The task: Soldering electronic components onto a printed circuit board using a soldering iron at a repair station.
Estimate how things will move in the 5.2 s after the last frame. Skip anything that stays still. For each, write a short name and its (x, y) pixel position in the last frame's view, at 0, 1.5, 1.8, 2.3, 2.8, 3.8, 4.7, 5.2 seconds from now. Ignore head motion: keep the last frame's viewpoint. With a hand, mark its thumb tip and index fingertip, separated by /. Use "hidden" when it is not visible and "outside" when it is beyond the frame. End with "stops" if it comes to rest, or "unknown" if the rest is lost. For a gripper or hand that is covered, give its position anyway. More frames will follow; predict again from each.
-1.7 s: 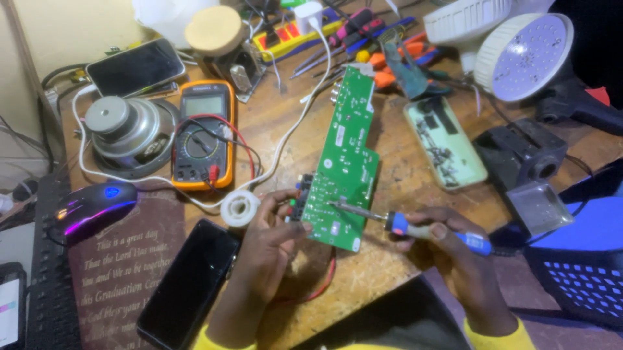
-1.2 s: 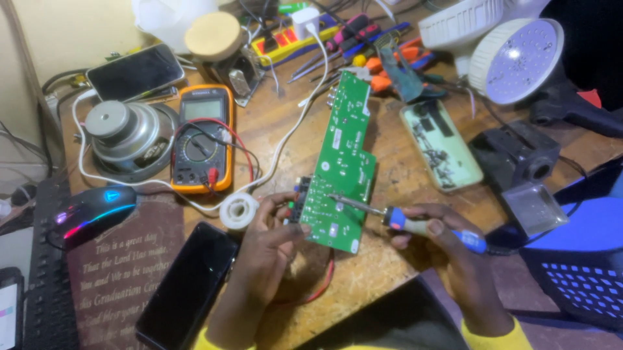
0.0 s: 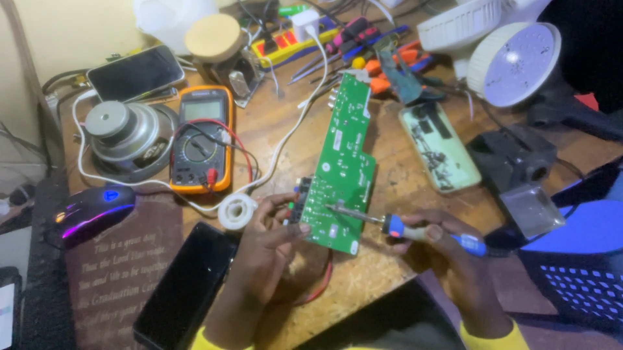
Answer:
blue and grey soldering iron: (407, 229) (405, 228) (413, 228) (407, 233) (407, 232) (465, 215) (473, 241) (425, 172)
small white solder wire spool: (237, 211) (237, 211) (237, 211) (237, 211) (237, 211) hidden (294, 233) hidden
left hand: (307, 230)/(297, 197) (307, 229)/(296, 197) (307, 229)/(296, 196) (307, 228)/(296, 197) (306, 227)/(297, 197) (264, 217)/(262, 190) (293, 204)/(299, 206) (305, 179)/(303, 175)
right hand: (428, 231)/(409, 222) (425, 230)/(406, 221) (438, 227)/(414, 218) (428, 232)/(409, 226) (428, 232)/(408, 225) (503, 222)/(475, 213) (511, 238)/(490, 238) (446, 170)/(424, 158)

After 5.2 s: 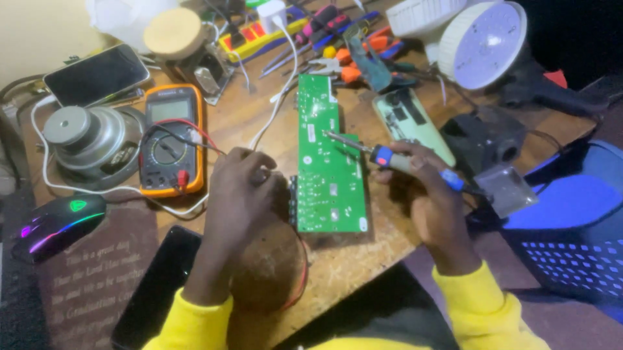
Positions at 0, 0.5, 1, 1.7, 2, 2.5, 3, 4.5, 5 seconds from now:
left hand: (277, 176)/(276, 172) (297, 147)/(301, 140) (303, 146)/(302, 141) (300, 142)/(304, 144) stops
right hand: (413, 159)/(394, 147) (410, 158)/(392, 147) (408, 160)/(392, 151) (401, 158)/(384, 153) (400, 160)/(385, 154) (403, 159)/(387, 153) (400, 164)/(386, 157) stops

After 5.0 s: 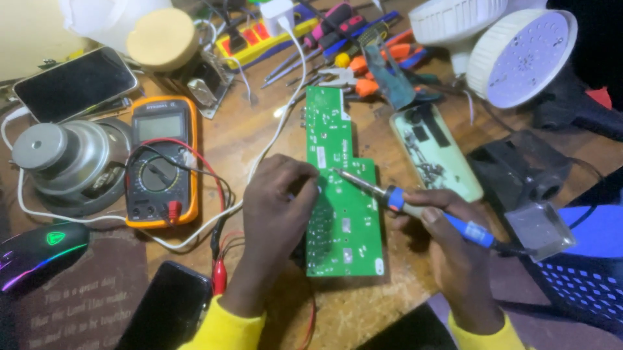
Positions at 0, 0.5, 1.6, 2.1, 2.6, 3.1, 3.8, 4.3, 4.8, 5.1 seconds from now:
blue and grey soldering iron: (410, 206) (410, 204) (406, 215) (395, 231) (403, 225) (402, 225) (401, 224) (401, 228) stops
right hand: (426, 211)/(410, 199) (430, 207)/(409, 194) (414, 226)/(402, 212) (400, 249)/(383, 234) (407, 238)/(392, 227) (406, 238)/(390, 227) (406, 236)/(391, 222) (406, 239)/(389, 230) (414, 240)/(400, 221) (411, 241)/(396, 227)

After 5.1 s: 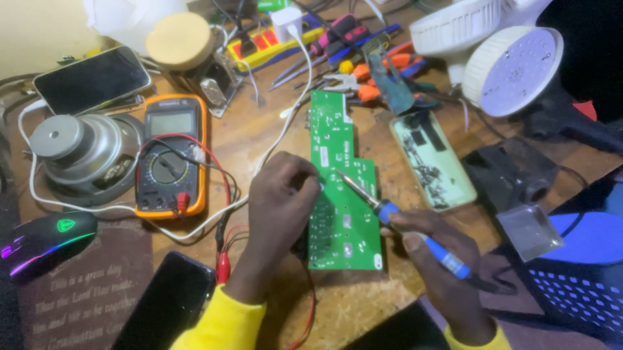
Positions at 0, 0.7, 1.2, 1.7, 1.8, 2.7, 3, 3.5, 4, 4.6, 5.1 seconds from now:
right hand: (408, 234)/(394, 222) (416, 231)/(403, 217) (410, 234)/(396, 219) (422, 231)/(407, 214) (423, 229)/(407, 213) (413, 231)/(398, 216) (414, 230)/(400, 215) (415, 230)/(400, 213) (415, 232)/(401, 216) (411, 236)/(397, 220) (416, 233)/(404, 220)

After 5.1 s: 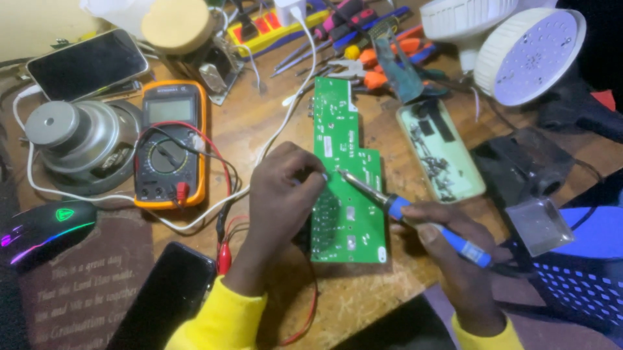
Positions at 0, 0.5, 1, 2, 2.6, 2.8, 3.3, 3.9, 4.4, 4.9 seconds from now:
blue and grey soldering iron: (413, 218) (410, 217) (410, 217) (417, 217) (411, 218) (420, 213) (429, 216) (429, 210) (430, 209) (441, 198)
left hand: (322, 174)/(323, 177) (323, 174)/(326, 176) (324, 174)/(327, 175) (317, 175)/(322, 177) (315, 175)/(323, 176) (315, 175)/(323, 175) (316, 173)/(323, 176) (317, 173)/(323, 177) (316, 175)/(324, 176) (287, 162)/(287, 149)
right hand: (423, 227)/(411, 213) (420, 228)/(407, 212) (420, 228)/(406, 211) (428, 225)/(416, 211) (421, 229)/(406, 212) (435, 221)/(420, 206) (449, 221)/(430, 208) (448, 214)/(431, 201) (448, 214)/(432, 201) (468, 207)/(445, 188)

